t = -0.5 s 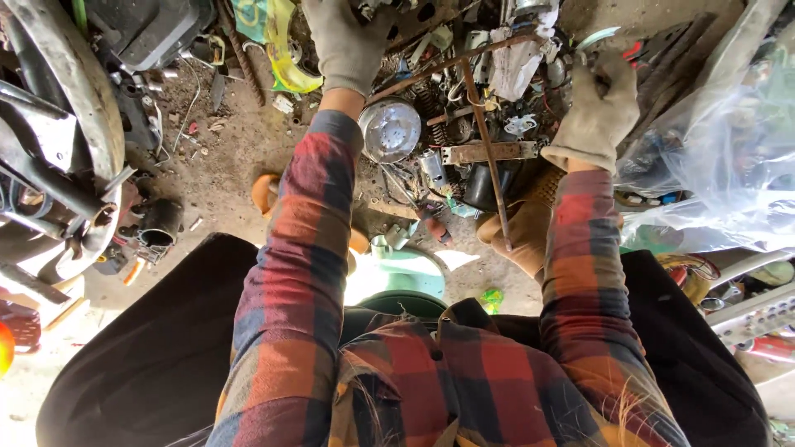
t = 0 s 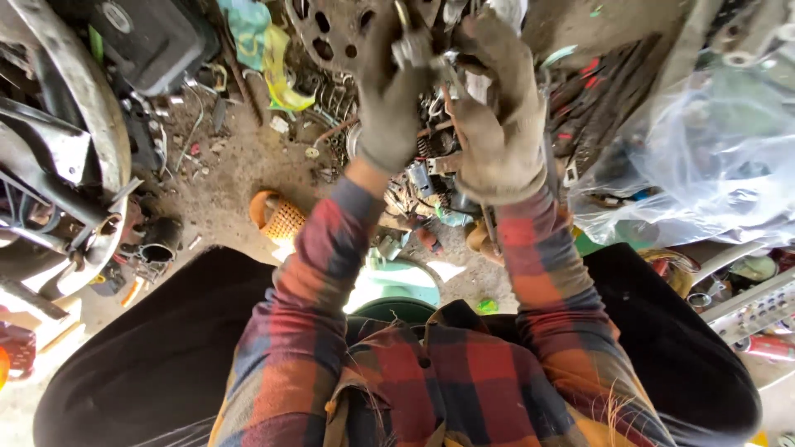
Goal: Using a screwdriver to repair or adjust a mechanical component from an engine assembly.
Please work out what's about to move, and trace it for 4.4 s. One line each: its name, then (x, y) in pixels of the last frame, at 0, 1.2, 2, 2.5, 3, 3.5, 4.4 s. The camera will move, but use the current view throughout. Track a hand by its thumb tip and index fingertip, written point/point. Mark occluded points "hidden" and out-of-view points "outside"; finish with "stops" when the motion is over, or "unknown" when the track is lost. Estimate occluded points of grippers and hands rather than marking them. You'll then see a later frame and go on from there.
small grey metal engine part with shaft: (411, 50) (439, 192) hidden hidden hidden (443, 173) (422, 148)
left hand: (410, 55)/(400, 4) (440, 194)/(452, 163) unknown
right hand: (475, 109)/(484, 30) (466, 239)/(438, 202) (417, 203)/(448, 181) (451, 193)/(457, 169) (444, 216)/(459, 187) (469, 186)/(467, 151) (434, 255)/(460, 233)

